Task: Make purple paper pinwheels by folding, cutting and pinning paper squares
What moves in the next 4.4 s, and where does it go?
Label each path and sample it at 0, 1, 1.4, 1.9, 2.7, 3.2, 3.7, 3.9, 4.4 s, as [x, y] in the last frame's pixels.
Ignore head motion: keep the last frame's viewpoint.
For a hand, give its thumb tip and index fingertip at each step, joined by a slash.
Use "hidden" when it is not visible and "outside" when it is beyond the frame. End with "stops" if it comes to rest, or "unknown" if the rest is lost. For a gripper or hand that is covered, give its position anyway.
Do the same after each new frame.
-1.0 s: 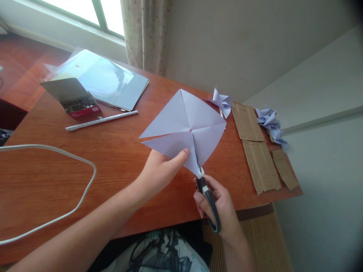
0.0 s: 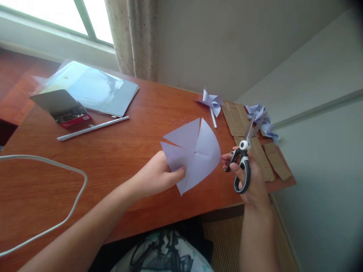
purple paper square with diagonal cuts: [194, 153] [206, 140] [210, 133] [178, 133] [167, 120] [169, 120] [171, 122] stops
black and white scissors: [243, 147] [243, 143] [255, 142] [212, 148] [209, 165] [195, 181] [195, 178] stops
left hand: [185, 170]/[191, 169] [179, 140]/[182, 138] [176, 138]/[194, 146] [183, 148]/[180, 139] [176, 142]/[172, 153] [178, 144]/[174, 156] [180, 146]/[176, 155] stops
right hand: [228, 163]/[233, 151] [222, 151]/[222, 145] [228, 149]/[229, 136] [194, 155]/[208, 146] [204, 184]/[201, 171] [193, 204]/[189, 187] [192, 199]/[189, 184] stops

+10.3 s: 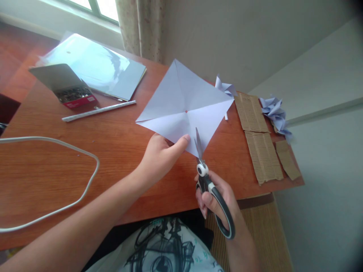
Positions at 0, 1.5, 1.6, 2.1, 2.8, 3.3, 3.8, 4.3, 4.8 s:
purple paper square with diagonal cuts: [185, 110] [193, 121] stops
left hand: [190, 137]/[188, 142] [199, 146]/[197, 149] stops
right hand: [200, 192]/[196, 180] [200, 182]/[195, 174] [200, 183]/[195, 174] [198, 183]/[196, 178] stops

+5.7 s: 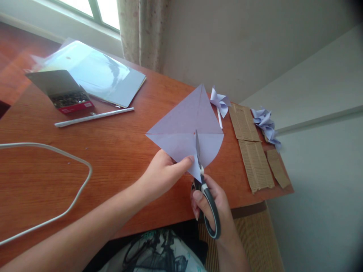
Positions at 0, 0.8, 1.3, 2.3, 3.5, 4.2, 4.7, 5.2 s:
purple paper square with diagonal cuts: [192, 131] [192, 131] [174, 131] [183, 138] [142, 109] [194, 142] [211, 137] [184, 134]
black and white scissors: [202, 174] [202, 175] [194, 176] [211, 172] [212, 150] [259, 137] [255, 142] [220, 147]
left hand: [197, 158]/[197, 161] [196, 156]/[196, 159] [186, 142]/[180, 148] [190, 162]/[185, 164] [161, 127]/[159, 121] [183, 159]/[182, 154] [195, 151]/[202, 143] [181, 139]/[178, 135]
right hand: [193, 189]/[193, 186] [194, 193]/[193, 184] [191, 197]/[187, 185] [207, 189]/[200, 180] [202, 171]/[204, 156] [225, 155]/[229, 144] [215, 152]/[225, 144] [203, 164]/[209, 152]

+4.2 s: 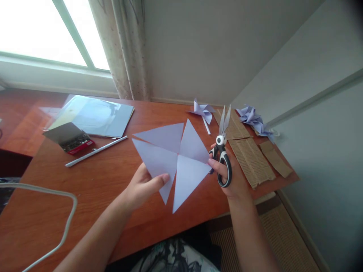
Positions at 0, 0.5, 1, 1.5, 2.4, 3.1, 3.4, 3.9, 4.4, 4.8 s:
purple paper square with diagonal cuts: [177, 156] [194, 147] [171, 149] [169, 146] [182, 156] [175, 152] [175, 152] [185, 164] [181, 173] [174, 186]
black and white scissors: [221, 142] [220, 146] [199, 155] [204, 159] [190, 153] stops
left hand: [169, 172]/[170, 167] [177, 163]/[185, 154] [168, 155]/[167, 151] [165, 152]/[163, 148] [173, 160]/[174, 160] [170, 156]/[170, 153] [170, 156]/[169, 152] [177, 164]/[180, 166] [167, 163]/[169, 153] [177, 164]/[180, 161]
right hand: [208, 160]/[211, 149] [200, 159]/[208, 150] [192, 172]/[198, 160] [204, 163]/[205, 153] [218, 145]/[210, 146] [205, 163]/[198, 159] [198, 160]/[198, 159] [203, 151]/[202, 149] [195, 154]/[195, 154] [184, 163]/[184, 162]

